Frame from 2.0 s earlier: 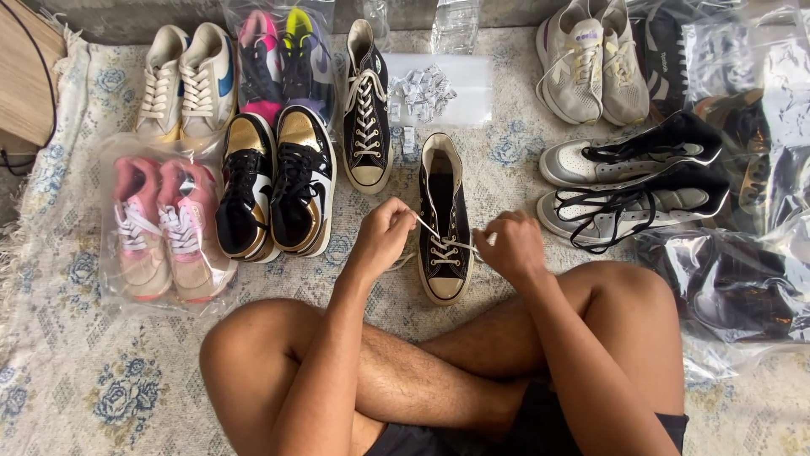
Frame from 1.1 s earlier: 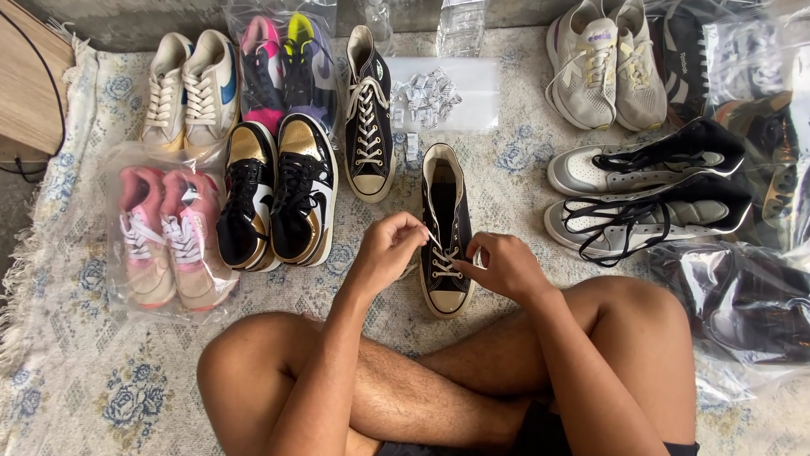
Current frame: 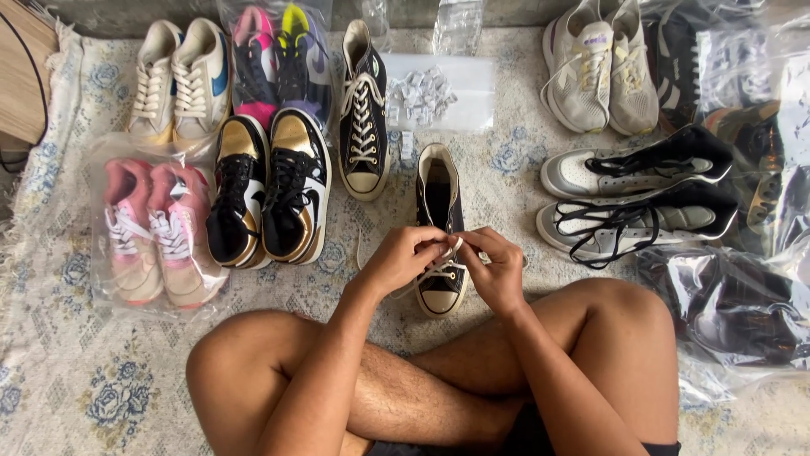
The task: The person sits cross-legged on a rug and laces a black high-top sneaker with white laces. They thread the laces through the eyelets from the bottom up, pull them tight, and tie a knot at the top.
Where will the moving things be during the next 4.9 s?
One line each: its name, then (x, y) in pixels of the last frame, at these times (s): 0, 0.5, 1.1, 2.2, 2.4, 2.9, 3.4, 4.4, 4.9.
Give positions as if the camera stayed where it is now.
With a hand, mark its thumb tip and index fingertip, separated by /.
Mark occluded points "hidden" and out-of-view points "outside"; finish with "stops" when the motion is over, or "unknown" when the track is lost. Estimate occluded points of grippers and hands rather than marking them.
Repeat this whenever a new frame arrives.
white shoelace: (451, 253) (463, 256) (457, 249) (464, 242) (458, 244) (450, 245) (444, 254) (461, 255) (460, 254)
left hand: (445, 245)/(452, 237) (449, 247)/(455, 242) (407, 257)/(411, 258) (434, 255)/(440, 260) (416, 256)/(419, 261) (388, 256)/(387, 266) (354, 293)/(353, 288) (451, 263)/(447, 273) (441, 273)/(435, 288)
right hand: (454, 238)/(452, 236) (471, 237)/(471, 235) (509, 223)/(508, 220) (530, 210)/(526, 207) (529, 213)/(526, 211) (540, 208)/(537, 208) (541, 214)/(539, 217) (482, 229)/(479, 231) (485, 223)/(477, 226)

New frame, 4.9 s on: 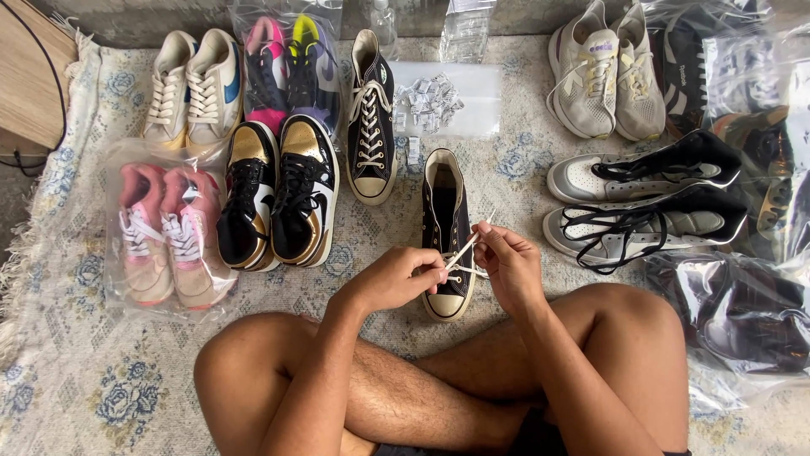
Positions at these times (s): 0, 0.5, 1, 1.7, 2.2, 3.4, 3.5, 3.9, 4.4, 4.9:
white shoelace: (461, 256) (455, 258) (437, 251) (444, 251) (467, 264) (462, 258) (461, 257) (449, 260) (443, 254) (437, 264)
left hand: (442, 274)/(436, 289) (417, 283)/(415, 298) (356, 273)/(360, 284) (386, 264)/(390, 260) (437, 245)/(446, 237) (446, 249)/(453, 241) (446, 250)/(452, 243) (439, 248)/(435, 266) (404, 242)/(409, 247) (401, 240)/(403, 245)
right hand: (486, 226)/(478, 229) (501, 222)/(509, 217) (498, 223)/(496, 214) (493, 220)/(494, 215) (484, 237)/(485, 229) (460, 243)/(466, 241) (462, 245)/(465, 241) (449, 244)/(459, 240) (466, 240)/(468, 227) (412, 309)/(398, 305)

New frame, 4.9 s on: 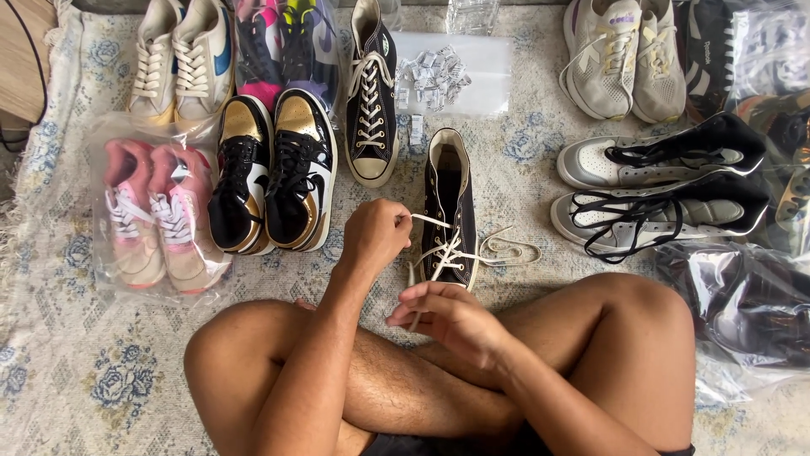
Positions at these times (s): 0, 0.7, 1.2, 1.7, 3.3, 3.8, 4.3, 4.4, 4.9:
white shoelace: (443, 251) (464, 236) (467, 235) (449, 235) (422, 238) (389, 272) (430, 273) (440, 258) (511, 228)
left hand: (405, 224)/(407, 228) (378, 227)/(385, 232) (341, 218)/(349, 209) (299, 231)/(310, 226) unknown
right hand: (417, 300)/(401, 295) (655, 196)/(608, 174) (604, 193)/(567, 175) (516, 211)/(493, 205) (467, 233)/(466, 227) (397, 287)/(393, 246) (463, 250)/(458, 250) (493, 238)/(483, 234) (550, 201)/(543, 203)

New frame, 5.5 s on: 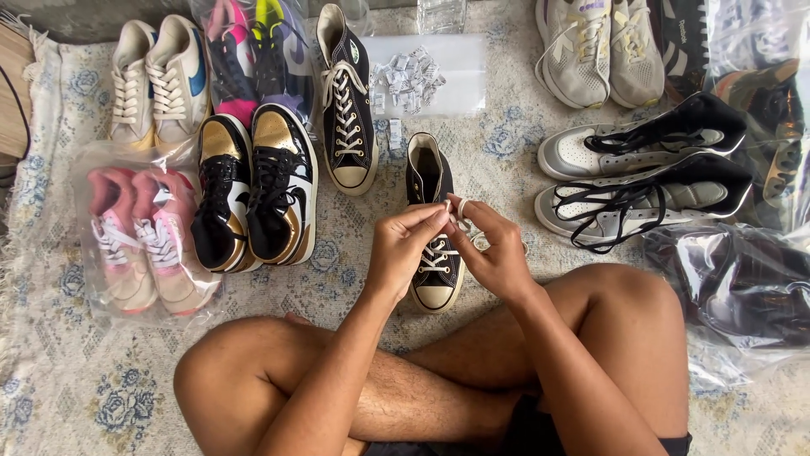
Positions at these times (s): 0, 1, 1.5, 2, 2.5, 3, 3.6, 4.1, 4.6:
black high-top sneaker: (433, 220) (431, 223) (421, 223) (420, 223) (423, 234) (437, 234) (434, 249) stops
white shoelace: (456, 222) (435, 217) (439, 229) (454, 251) (448, 253) (443, 249) (448, 248) (441, 258) (426, 276)
left hand: (445, 216)/(445, 205) (429, 241)/(432, 212) (437, 229)/(427, 236) (434, 244)/(431, 245) (423, 255)/(434, 237) (425, 254)/(434, 229) (442, 234)/(444, 227) (429, 225)/(437, 226) (404, 216)/(411, 225)
right hand: (443, 225)/(444, 202) (415, 131)/(407, 141) (458, 63)/(444, 69) (465, 159)/(464, 163) (458, 262)/(467, 245) (460, 252)/(463, 260) (464, 238)/(460, 257) (442, 232)/(438, 253) (275, 210)/(281, 224)

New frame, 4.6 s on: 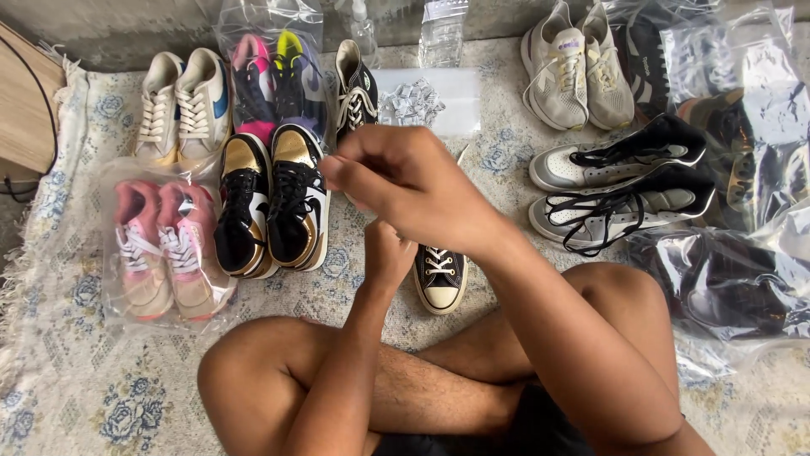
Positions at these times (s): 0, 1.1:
white shoelace: (437, 258) (433, 240)
left hand: (410, 220)/(417, 227) (400, 200)/(405, 199)
right hand: (334, 174)/(332, 192) (446, 261)/(439, 247)

